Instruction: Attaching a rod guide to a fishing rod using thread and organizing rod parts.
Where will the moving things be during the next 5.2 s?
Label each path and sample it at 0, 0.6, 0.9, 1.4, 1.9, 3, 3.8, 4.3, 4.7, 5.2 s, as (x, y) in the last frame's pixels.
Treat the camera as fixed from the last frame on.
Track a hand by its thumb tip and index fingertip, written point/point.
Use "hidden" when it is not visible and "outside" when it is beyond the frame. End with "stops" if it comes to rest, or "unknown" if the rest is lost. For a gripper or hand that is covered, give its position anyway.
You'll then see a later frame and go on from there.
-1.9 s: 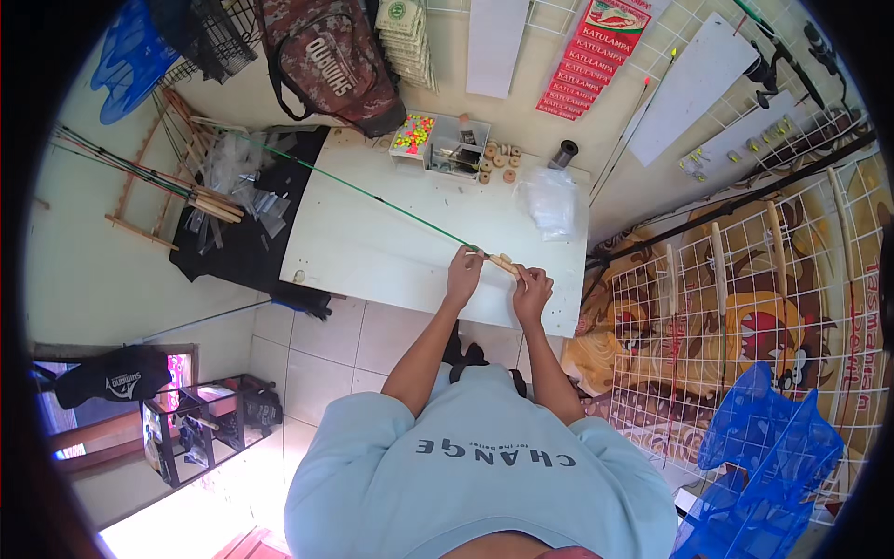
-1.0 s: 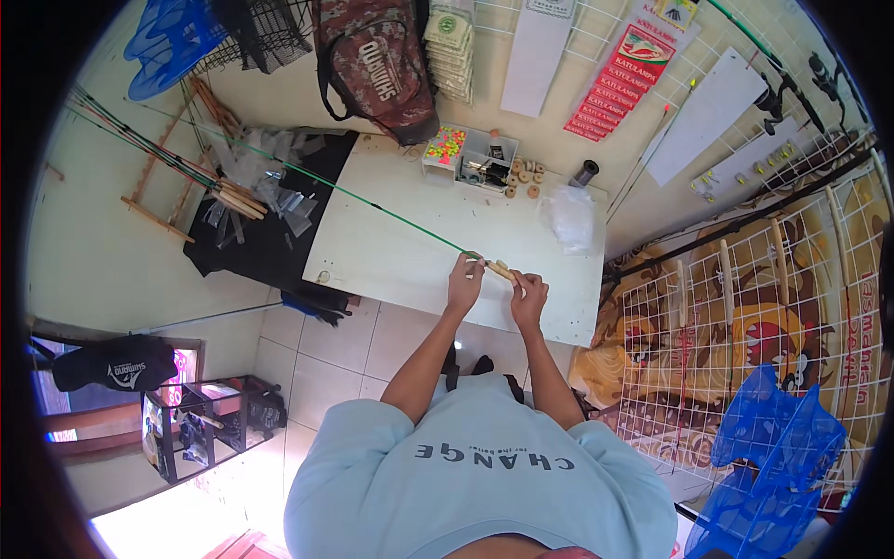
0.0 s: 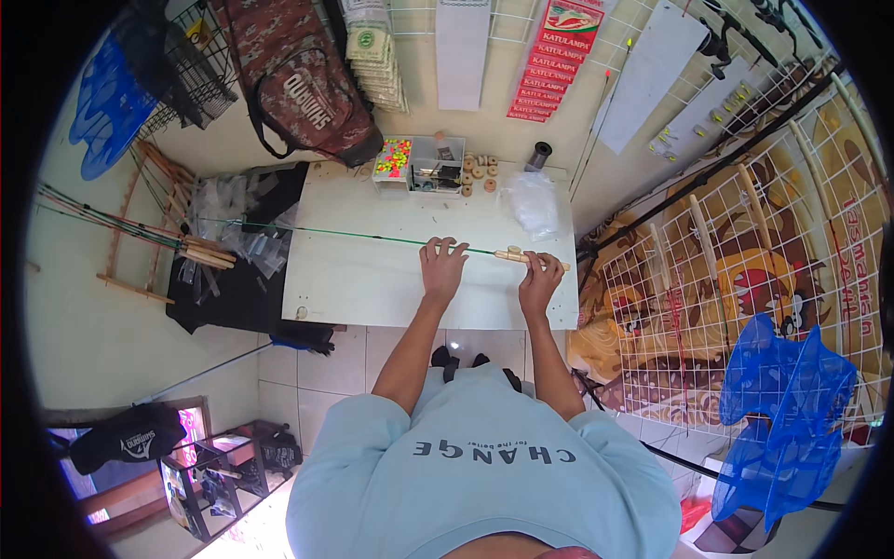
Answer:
green fishing rod with wooden handle: (377, 238) (399, 240) (393, 249) (360, 254) (338, 248) (313, 241) (313, 241) (339, 247) (326, 224) (341, 209)
clear plastic sleeve: (277, 238) (277, 238) (277, 238) (277, 238) (277, 238) (265, 181) (324, 238) stops
left hand: (464, 259)/(466, 246) (487, 256)/(490, 247) (457, 278)/(459, 259) (408, 279)/(408, 263) (343, 265)/(342, 248) (318, 229)/(318, 229) (341, 251)/(340, 239) (354, 258)/(355, 258) (367, 239)/(368, 236) (389, 237)/(382, 225)
right hand: (531, 268)/(527, 254) (513, 260)/(509, 253) (508, 271)/(503, 268) (455, 271)/(452, 257) (365, 262)/(365, 249) (337, 208)/(344, 201) (358, 237)/(360, 226) (384, 264)/(382, 255) (406, 246)/(399, 240) (417, 234)/(409, 226)

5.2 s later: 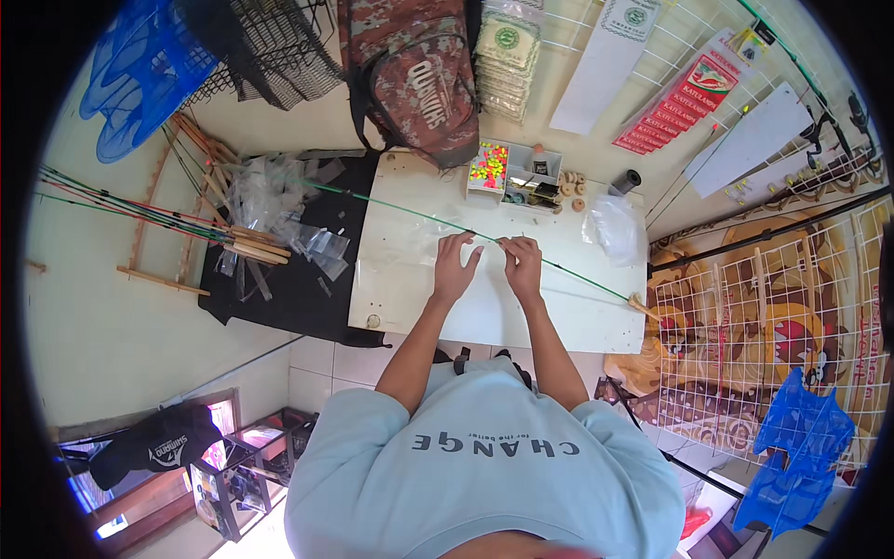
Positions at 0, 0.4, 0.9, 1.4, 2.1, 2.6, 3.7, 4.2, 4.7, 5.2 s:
green fishing rod with wooden handle: (450, 225) (473, 231) (467, 235) (448, 228) (458, 204) (474, 191) (483, 148) (453, 186) stops
left hand: (479, 250)/(471, 236) (495, 240)/(495, 236) (485, 239)/(484, 241) (475, 236)/(470, 227) (520, 252)/(517, 237) (508, 224)/(508, 219) (498, 217)/(499, 205) (500, 227)/(499, 218) (505, 232)/(506, 219) (498, 216)/(494, 211)
right hand: (507, 249)/(500, 240) (513, 252)/(508, 243) (518, 259)/(512, 246) (514, 254)/(509, 241) (498, 230)/(500, 222) (527, 232)/(527, 224) (513, 213)/(517, 205) (495, 220)/(496, 202) (494, 222)/(492, 209) (514, 229)/(512, 217)

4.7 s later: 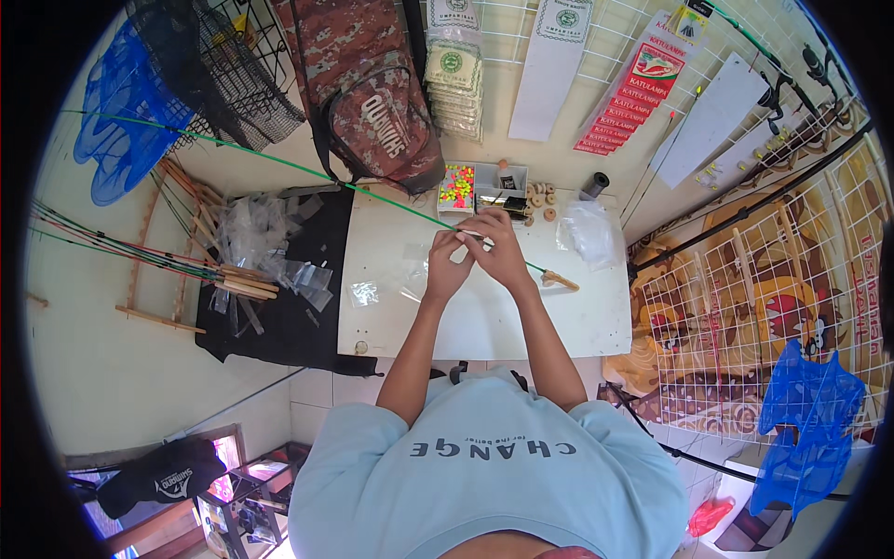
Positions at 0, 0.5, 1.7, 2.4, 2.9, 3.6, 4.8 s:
green fishing rod with wooden handle: (412, 211) (414, 207) (511, 169) (548, 181) (541, 165) (601, 179) (656, 208)
left hand: (476, 249)/(476, 236) (467, 234)/(462, 230) (506, 240)/(505, 229) (538, 254)/(534, 241) (546, 241)/(544, 233) (581, 237)/(581, 229) (659, 248)/(658, 238)
right hand: (463, 240)/(459, 227) (484, 245)/(481, 234) (515, 246)/(514, 233) (537, 256)/(539, 249) (548, 249)/(551, 240) (585, 240)/(587, 233) (654, 259)/(656, 253)

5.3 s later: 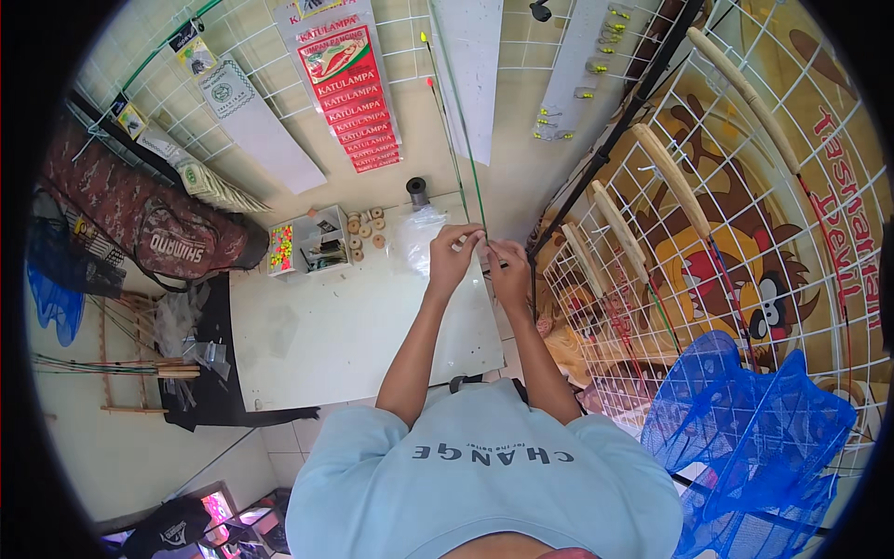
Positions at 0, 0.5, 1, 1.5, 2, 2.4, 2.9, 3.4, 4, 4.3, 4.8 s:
green fishing rod with wooden handle: (481, 203) (476, 208) (485, 213) (487, 212) (484, 207) (481, 202) (480, 201) (464, 186) stops
clear plastic sleeve: (274, 338) (274, 338) (274, 338) (274, 338) (274, 338) (274, 338) (274, 338) (274, 338) (274, 338) (274, 338) (293, 327)
left hand: (483, 233)/(482, 225) (489, 233)/(489, 226) (486, 238)/(485, 229) (483, 234)/(481, 224) (483, 228)/(479, 221) (467, 233)/(463, 212) (465, 241)/(467, 227) (461, 246)/(461, 232) (441, 265)/(439, 257) (399, 285)/(398, 280) (298, 336)/(293, 324)
right hand: (486, 251)/(490, 243) (489, 245)/(490, 238) (483, 244)/(486, 236) (483, 245)/(483, 237) (484, 231)/(482, 226) (476, 230)/(480, 216) (481, 224)/(482, 212) (482, 238)/(484, 220) (458, 259)/(459, 242) (414, 280)/(413, 269) (303, 330)/(301, 316)

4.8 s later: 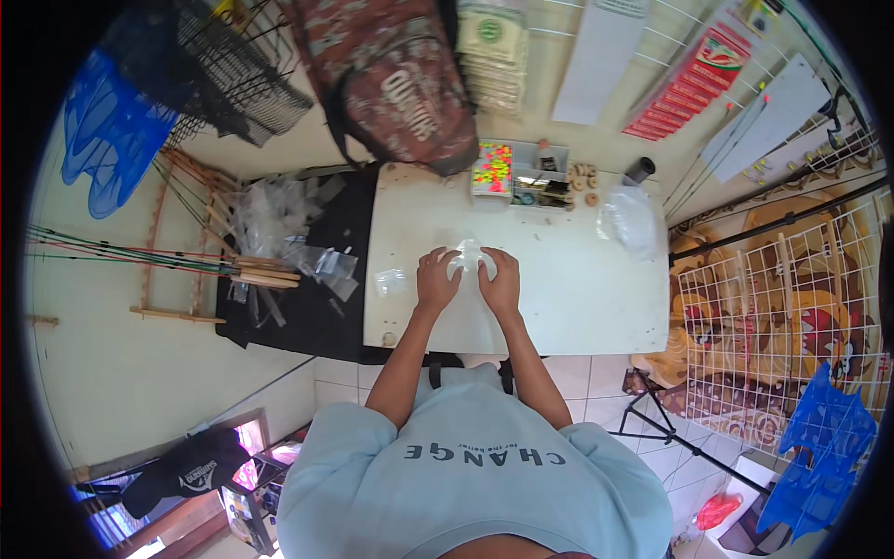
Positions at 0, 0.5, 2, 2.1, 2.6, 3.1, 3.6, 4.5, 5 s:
clear plastic sleeve: (461, 259) (438, 259) (291, 218) (301, 217) (289, 208) stops
blue fishing rod with wooden handle: hidden hidden (118, 253) (118, 253) (118, 253) (118, 253) (118, 253) (119, 250) (122, 234)
left hand: (461, 271)/(459, 255) (434, 278)/(434, 262) (278, 219)/(276, 214) (291, 232)/(287, 219) (307, 235)/(301, 218) (290, 252)/(286, 240) (258, 272)/(253, 264) (242, 278)/(236, 270) (242, 272)/(229, 268)
right hand: (482, 266)/(485, 250) (446, 285)/(446, 258) (302, 223)/(302, 204) (312, 227)/(312, 205) (317, 234)/(315, 213) (299, 250)/(294, 233) (272, 264)/(266, 250) (253, 264)/(251, 256) (255, 258)/(253, 251)

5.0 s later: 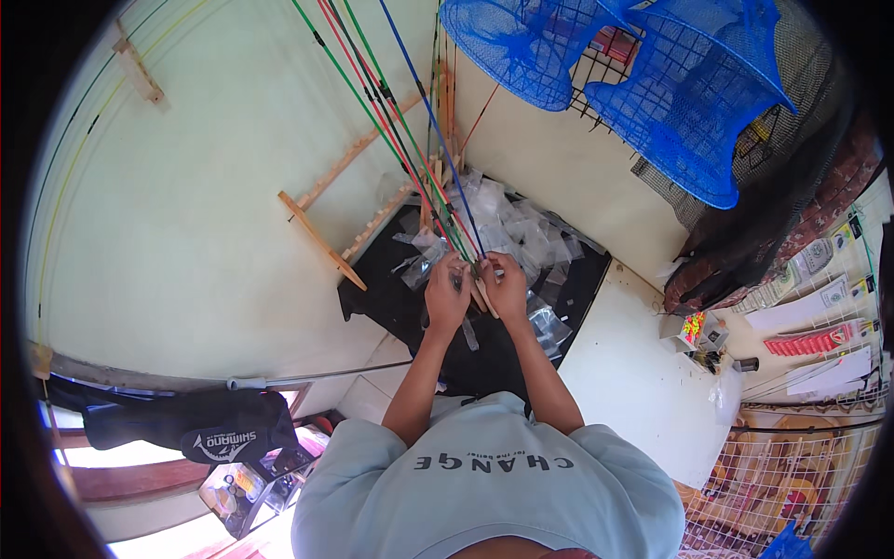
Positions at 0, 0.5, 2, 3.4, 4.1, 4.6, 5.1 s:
blue fishing rod with wooden handle: (430, 112) (431, 102) (567, 105) (829, 374) (844, 355) (833, 331) (816, 298)
left hand: (466, 270)/(455, 255) (470, 265)/(456, 245) (527, 279)/(529, 270) (693, 394)/(698, 390) (720, 383)/(723, 379) (701, 380)/(706, 372) (687, 367)/(690, 359)
right hand: (486, 265)/(486, 256) (490, 268)/(491, 261) (537, 285)/(539, 275) (695, 401)/(700, 396) (719, 389)/(723, 385) (715, 379)/(718, 375) (699, 364)/(702, 359)

